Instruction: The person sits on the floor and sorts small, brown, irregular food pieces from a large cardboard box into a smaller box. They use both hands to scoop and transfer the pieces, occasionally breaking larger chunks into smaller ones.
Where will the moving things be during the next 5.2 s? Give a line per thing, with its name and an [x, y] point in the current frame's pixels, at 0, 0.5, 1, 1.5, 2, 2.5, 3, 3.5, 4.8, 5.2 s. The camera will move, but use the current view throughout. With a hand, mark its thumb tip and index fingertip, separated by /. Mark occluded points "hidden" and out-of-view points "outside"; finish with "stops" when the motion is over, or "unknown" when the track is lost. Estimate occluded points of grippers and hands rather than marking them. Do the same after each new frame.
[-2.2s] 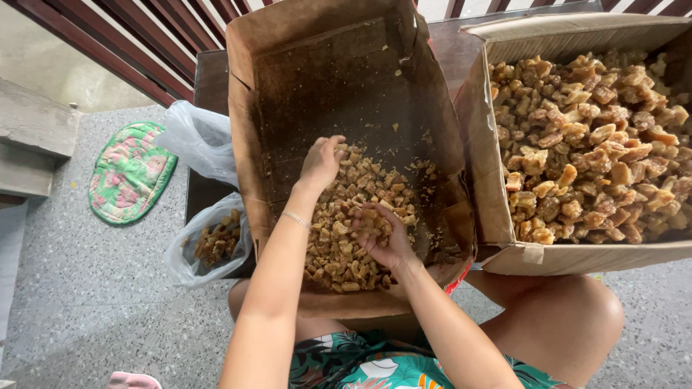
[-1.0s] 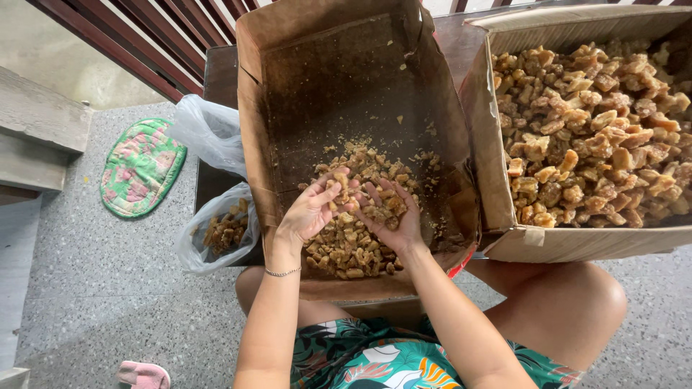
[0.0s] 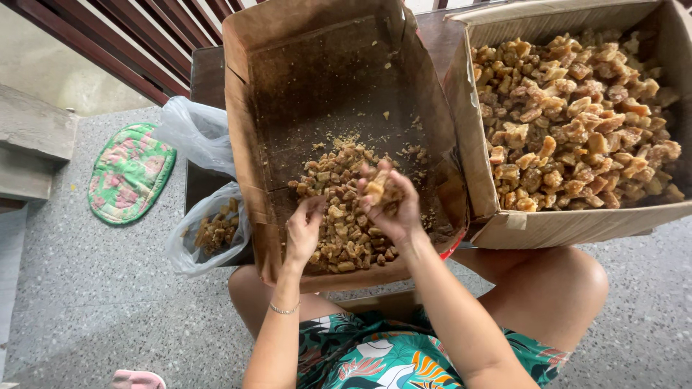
handful of brown food pieces: [382, 190] [673, 95] hidden hidden hidden hidden hidden hidden hidden hidden
left hand: [321, 207]/[323, 197] [320, 208]/[322, 201] [323, 207]/[323, 198] [323, 209]/[323, 200] [316, 206]/[316, 194] [371, 210]/[393, 195] [334, 203]/[340, 197] [323, 194]/[315, 175] [336, 175]/[338, 161] [364, 205]/[357, 186]
right hand: [391, 172]/[381, 165] outside [562, 83]/[589, 46] [541, 46]/[579, 7] [579, 130]/[595, 93] [592, 109]/[607, 92] [391, 174]/[387, 174] [400, 179]/[384, 180] [416, 181]/[395, 178] [426, 178]/[399, 171]

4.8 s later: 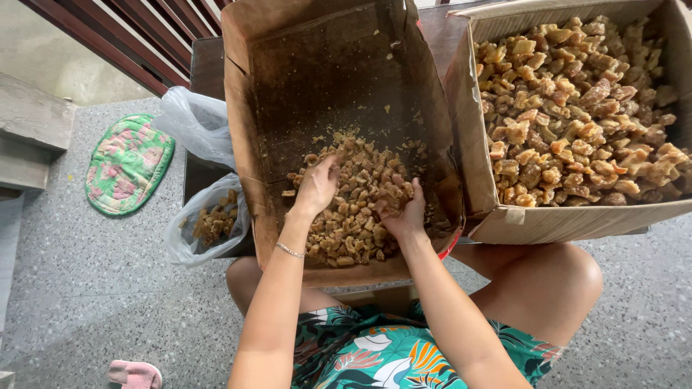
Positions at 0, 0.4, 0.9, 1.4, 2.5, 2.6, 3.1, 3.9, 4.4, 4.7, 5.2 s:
handful of brown food pieces: [394, 196] [399, 195] [390, 197] [395, 195] [380, 200] stops
left hand: [339, 170]/[341, 157] [365, 201]/[358, 181] [348, 205]/[346, 192] [340, 211]/[337, 199] [366, 197]/[373, 178] [372, 199]/[377, 181] [360, 177]/[362, 175] [379, 196]/[374, 174] [312, 222]/[318, 208] [314, 217]/[317, 210] [343, 192]/[349, 180]
right hand: [418, 178]/[397, 175] [428, 175]/[401, 168] [414, 181]/[391, 171] [416, 178]/[396, 169] [398, 183]/[372, 180] [398, 183]/[375, 182] [399, 181]/[372, 172] [397, 179]/[369, 180] [412, 177]/[384, 170] [410, 179]/[382, 169] [406, 178]/[377, 176]

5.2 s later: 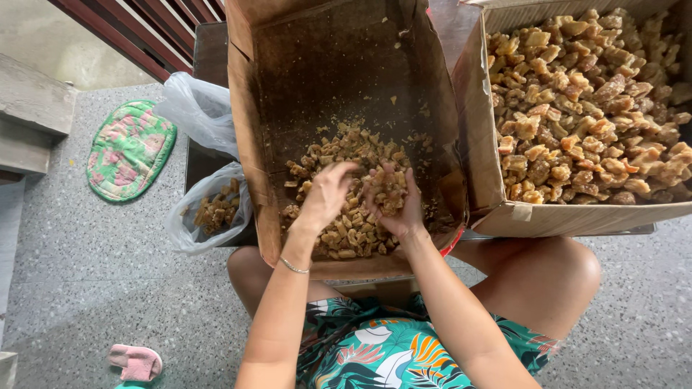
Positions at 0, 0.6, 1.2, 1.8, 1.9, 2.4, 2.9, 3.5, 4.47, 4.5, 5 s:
handful of brown food pieces: [387, 189] [388, 190] [389, 192] [623, 78] [683, 56] hidden hidden hidden hidden hidden hidden
handful of brown food pieces: hidden hidden hidden hidden hidden hidden hidden [387, 194] [414, 192] [414, 190] [407, 192]
left hand: [349, 182]/[355, 171] [329, 192]/[331, 187] [331, 197]/[336, 184] [327, 205]/[331, 198] [326, 205]/[330, 198] [350, 242]/[350, 210] [340, 185]/[344, 179] [347, 220]/[343, 205] [370, 213]/[376, 195] [381, 218]/[386, 198] [340, 201]/[344, 200]
right hand: [412, 170]/[383, 167] [410, 172]/[385, 161] [407, 170]/[392, 168] [667, 43]/[658, 26] [690, 25]/outside [465, 128]/[462, 125] [379, 178]/[361, 178] [406, 168]/[379, 164] [431, 161]/[409, 153] [433, 161]/[413, 152] [430, 165]/[408, 159]

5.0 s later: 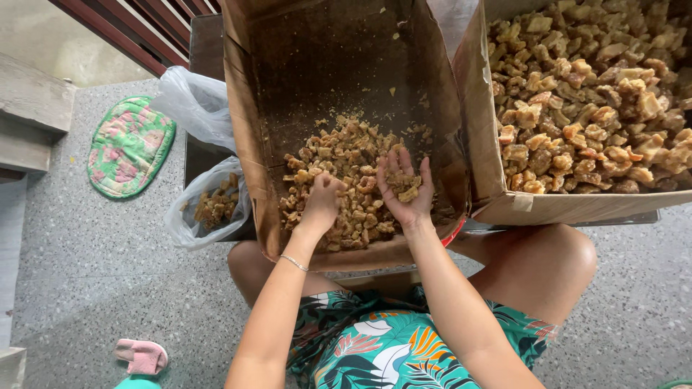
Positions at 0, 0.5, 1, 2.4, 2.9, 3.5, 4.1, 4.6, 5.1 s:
handful of brown food pieces: [404, 186] [386, 189] [400, 182] [371, 191] [381, 186] [367, 192] [379, 186] [613, 63] hidden
left hand: [337, 196]/[341, 195] [362, 177]/[373, 163] [361, 194]/[368, 178] [320, 172]/[325, 159] [338, 227]/[341, 221] [335, 191]/[339, 179] [318, 197]/[323, 181] [318, 209]/[320, 198] [351, 221]/[361, 209]
right hand: [427, 158]/[405, 152] [409, 161]/[378, 158] [415, 163]/[404, 153] [382, 171]/[359, 161] [394, 169]/[378, 162] [383, 172]/[358, 166] [394, 161]/[372, 156] [659, 13]/[634, 20] [421, 126]/[420, 130]

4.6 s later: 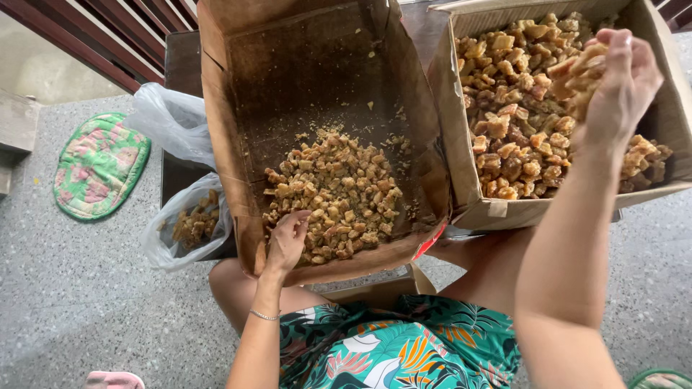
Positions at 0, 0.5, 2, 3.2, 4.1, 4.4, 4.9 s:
handful of brown food pieces: hidden hidden [361, 199] [365, 200] [349, 210] stops
left hand: [306, 222]/[308, 210] [339, 232]/[349, 221] [323, 186]/[331, 172] [294, 179]/[309, 168] [310, 193]/[323, 191] [342, 209]/[338, 193] [311, 191]/[308, 217]
right hand: [618, 37]/[597, 42] [405, 140]/[404, 143] [369, 172]/[356, 181] [371, 181]/[361, 177] [347, 198]/[341, 195] [345, 200]/[344, 199] [353, 192]/[341, 187]

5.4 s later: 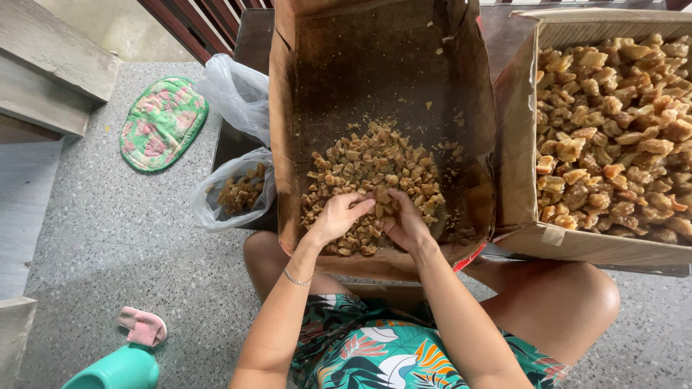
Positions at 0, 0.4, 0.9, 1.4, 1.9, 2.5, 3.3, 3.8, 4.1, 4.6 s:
handful of brown food pieces: [385, 206] [388, 202] [402, 201] [393, 202] [401, 198] [397, 200] [394, 200] [401, 199] [401, 198] [394, 200]
left hand: [371, 202]/[367, 208] [362, 191]/[364, 179] [329, 173]/[328, 163] [342, 191]/[346, 180] [320, 147]/[317, 136] [327, 150]/[339, 153] [383, 183]/[385, 182] [370, 132]/[383, 126] [370, 135]/[382, 129] [379, 174]/[390, 173]
right hand: [392, 189]/[375, 190] [407, 182]/[382, 176] [426, 182]/[401, 183] [420, 184]/[390, 180] [414, 180]/[395, 183] [415, 180]/[394, 179] [418, 183]/[390, 181] [410, 184]/[401, 181] [410, 182]/[401, 178] [417, 178]/[389, 174]

